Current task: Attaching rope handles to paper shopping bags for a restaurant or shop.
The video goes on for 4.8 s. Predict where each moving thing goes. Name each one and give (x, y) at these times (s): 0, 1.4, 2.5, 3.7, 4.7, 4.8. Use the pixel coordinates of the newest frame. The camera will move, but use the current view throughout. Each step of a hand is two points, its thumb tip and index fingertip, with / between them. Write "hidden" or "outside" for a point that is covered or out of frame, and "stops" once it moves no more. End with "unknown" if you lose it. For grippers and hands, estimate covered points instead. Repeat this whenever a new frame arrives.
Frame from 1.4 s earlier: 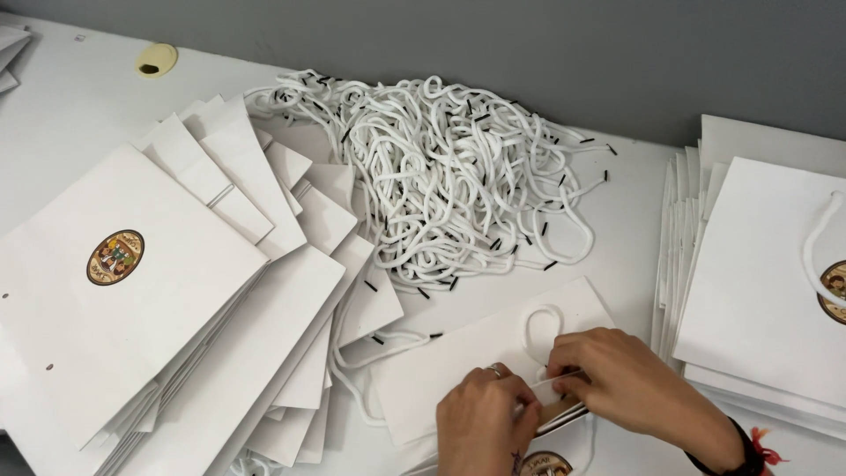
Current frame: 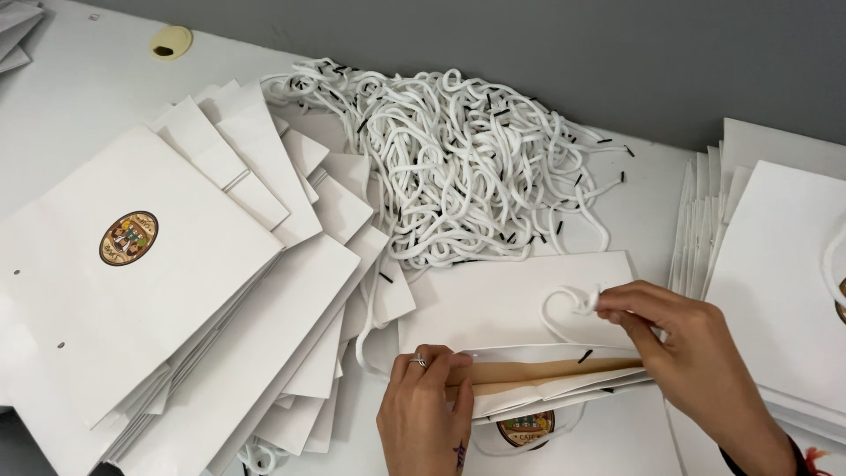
white rope handle with black tips: (560, 304) (483, 339) (479, 349) (485, 328) (519, 325) (516, 327)
left hand: (463, 387)/(464, 362) (468, 381)/(471, 371) (473, 377)/(468, 369) (480, 380)/(464, 374) (450, 363)/(429, 331) (442, 365)/(433, 339)
right hand: (610, 321)/(591, 308) (494, 343)/(485, 343) (486, 348)/(470, 347) (509, 332)/(479, 325) (561, 373)/(590, 309) (572, 373)/(616, 307)

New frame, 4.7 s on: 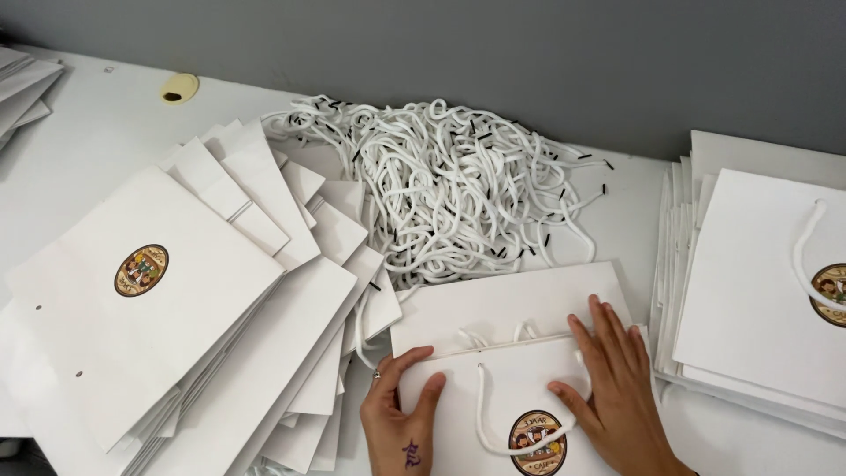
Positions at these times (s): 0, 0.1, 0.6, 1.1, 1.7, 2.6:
white paper bag with oval logo: (522, 383) (517, 384) (564, 342) (838, 289) (813, 326) (774, 321)
white rope handle with black tips: (500, 335) (496, 336) (506, 286) (822, 194) (813, 247) (793, 234)
left hand: (440, 376)/(419, 345) (433, 378)/(423, 353) (436, 349)/(422, 328) (527, 355)/(529, 325) (535, 356)/(543, 346) (450, 274)/(445, 261)
right hand: (549, 381)/(573, 317) (559, 380)/(597, 313) (744, 380)/(811, 314) (833, 359)/outside (632, 376)/(651, 302) (493, 284)/(475, 257)

